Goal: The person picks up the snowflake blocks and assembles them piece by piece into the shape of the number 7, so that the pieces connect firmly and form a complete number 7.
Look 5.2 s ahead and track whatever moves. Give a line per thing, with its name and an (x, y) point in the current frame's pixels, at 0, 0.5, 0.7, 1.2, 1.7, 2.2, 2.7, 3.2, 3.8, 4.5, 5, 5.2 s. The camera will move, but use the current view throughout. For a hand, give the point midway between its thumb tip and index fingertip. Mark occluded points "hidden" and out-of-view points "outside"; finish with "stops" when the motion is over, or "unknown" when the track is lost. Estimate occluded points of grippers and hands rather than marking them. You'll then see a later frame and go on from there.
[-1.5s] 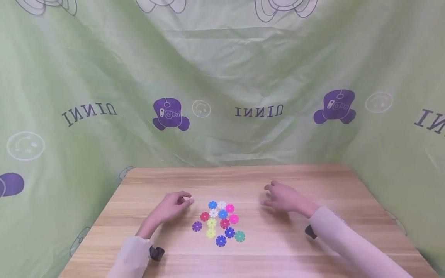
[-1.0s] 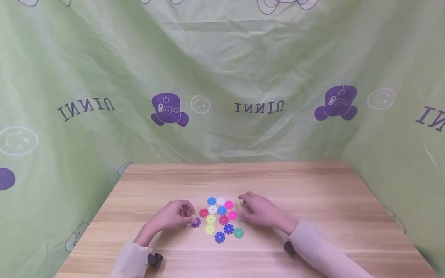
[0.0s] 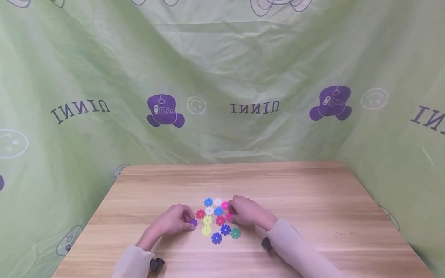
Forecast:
purple snowflake block: (193, 224) (193, 223) (192, 222) (204, 214) (219, 208) (225, 207) (226, 208) (226, 211) (230, 212) (230, 210) (234, 203) (235, 203)
pink snowflake block: (229, 218) (230, 217) (230, 217) (228, 215) (233, 209) (235, 207) (234, 209) (234, 209) (235, 210) (237, 207) (241, 203) (242, 201)
left hand: (193, 227) (192, 228) (192, 226) (205, 215) (220, 210) (226, 209) (227, 211) (226, 212) (229, 213) (230, 210) (207, 209) (200, 213)
right hand: (230, 220) (231, 219) (230, 219) (229, 217) (235, 211) (237, 210) (237, 212) (237, 212) (236, 213) (238, 211) (243, 206) (244, 204)

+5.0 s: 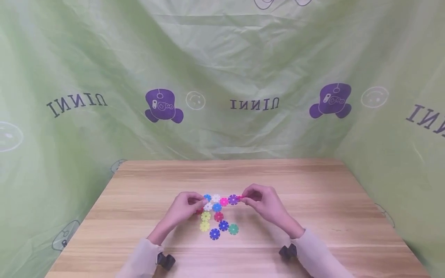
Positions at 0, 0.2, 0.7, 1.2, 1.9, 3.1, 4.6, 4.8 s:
purple snowflake block: (233, 199) (234, 198) (234, 198) (234, 197) (236, 196) (236, 200) (240, 193) (240, 193)
pink snowflake block: (240, 198) (241, 197) (242, 195) (242, 195) (243, 194) (242, 198) (247, 192) (247, 192)
red snowflake block: (200, 211) (200, 209) (199, 209) (199, 209) (221, 199) (229, 201) (232, 194) (232, 194)
left hand: (205, 204) (199, 208) (200, 212) (200, 214) (220, 202) (230, 202) (208, 198) (208, 199)
right hand: (241, 202) (243, 200) (244, 199) (243, 199) (245, 198) (242, 200) (248, 195) (249, 194)

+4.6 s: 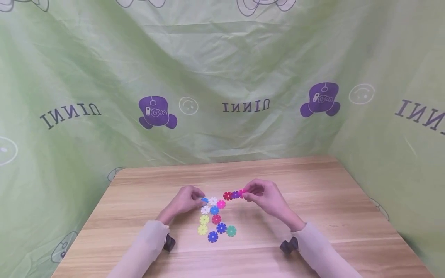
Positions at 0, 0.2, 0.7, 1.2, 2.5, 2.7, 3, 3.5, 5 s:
light blue snowflake block: (205, 200) (204, 200) (203, 200) (213, 201) (219, 200) (219, 200) (219, 197) (220, 196) (222, 192)
left hand: (205, 202) (204, 202) (203, 203) (212, 200) (219, 201) (219, 201) (220, 199) (219, 195) (212, 203)

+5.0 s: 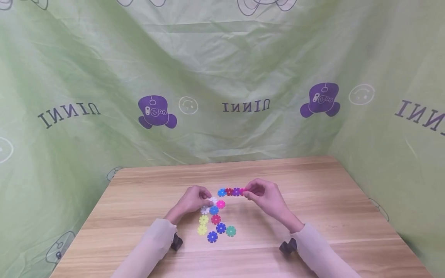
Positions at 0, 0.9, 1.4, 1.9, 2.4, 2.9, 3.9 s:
pink snowflake block: (243, 192) (243, 192) (242, 193) (242, 195) (241, 197) (241, 200) (245, 195)
red snowflake block: (229, 192) (229, 192) (228, 193) (228, 195) (228, 198) (227, 198) (236, 183)
light blue snowflake block: (222, 192) (222, 193) (221, 193) (221, 196) (220, 199) (220, 197) (231, 178)
white snowflake block: (213, 200) (213, 193) (210, 195) (212, 196) (213, 199) (213, 196) (226, 174)
left hand: (212, 203) (212, 195) (210, 197) (213, 199) (214, 201) (213, 197) (215, 192)
right hand: (245, 194) (245, 194) (244, 195) (243, 196) (242, 200) (242, 203) (248, 197)

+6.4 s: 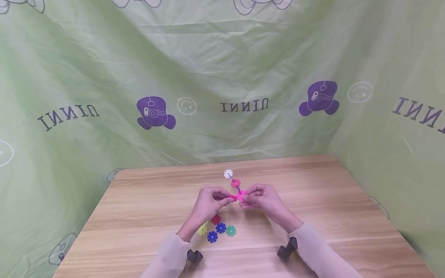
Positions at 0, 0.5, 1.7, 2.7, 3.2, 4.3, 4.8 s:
left hand: (234, 200) (235, 202) (237, 201) (222, 198) (208, 210) (205, 212) (208, 204)

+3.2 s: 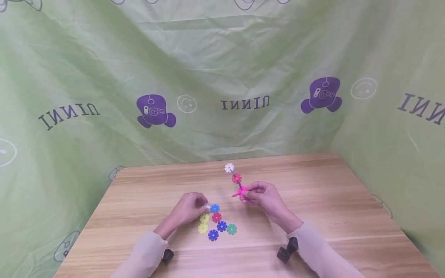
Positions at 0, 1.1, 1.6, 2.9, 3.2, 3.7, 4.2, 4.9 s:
white snowflake block: (207, 208) (206, 208) (209, 202) (226, 202) (226, 201) (226, 201) (227, 201) (230, 198)
left hand: (208, 208) (206, 210) (208, 203) (225, 202) (225, 201) (226, 201) (227, 200) (229, 197)

